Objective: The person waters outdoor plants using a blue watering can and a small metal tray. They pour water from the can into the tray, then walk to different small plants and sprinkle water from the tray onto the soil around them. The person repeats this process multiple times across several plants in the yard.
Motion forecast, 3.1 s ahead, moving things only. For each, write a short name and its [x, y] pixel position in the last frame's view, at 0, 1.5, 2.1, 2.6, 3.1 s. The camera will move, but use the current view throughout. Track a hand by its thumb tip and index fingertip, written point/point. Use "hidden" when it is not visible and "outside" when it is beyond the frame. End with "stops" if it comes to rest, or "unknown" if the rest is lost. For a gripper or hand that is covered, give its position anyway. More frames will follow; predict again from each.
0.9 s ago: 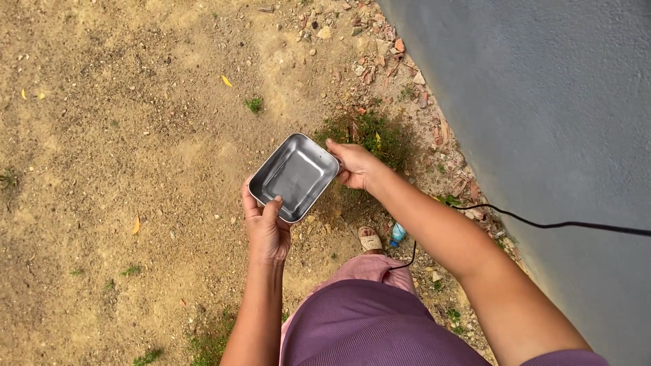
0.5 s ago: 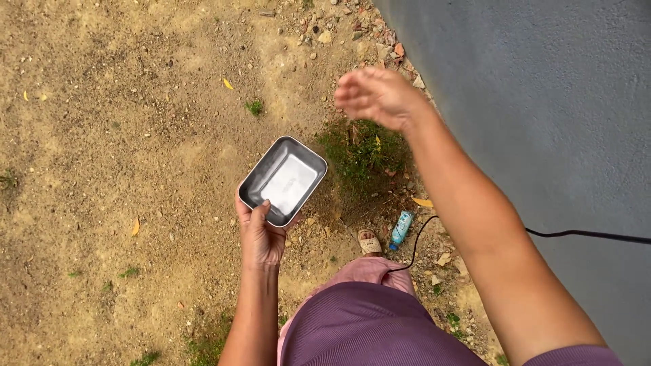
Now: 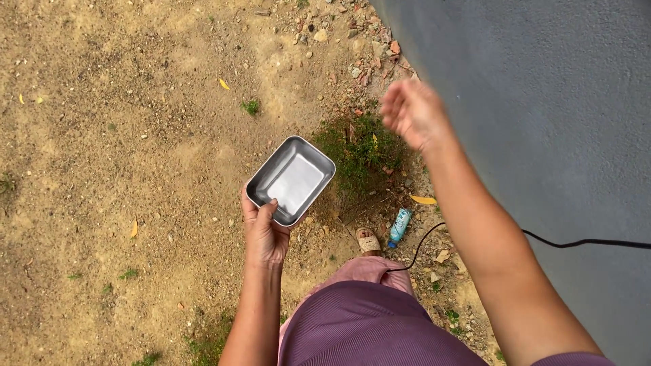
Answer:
small rectangular metal tray: [291, 181] [287, 193] [301, 189] [277, 198] [291, 195]
left hand: [275, 201]/[254, 181] [276, 215]/[253, 195] [289, 210]/[263, 190] [271, 222]/[247, 202] [283, 217]/[259, 195]
right hand: [407, 82]/[390, 92] [405, 82]/[391, 89] [334, 147]/[334, 164] [372, 38]/[353, 47] [375, 118]/[370, 127]

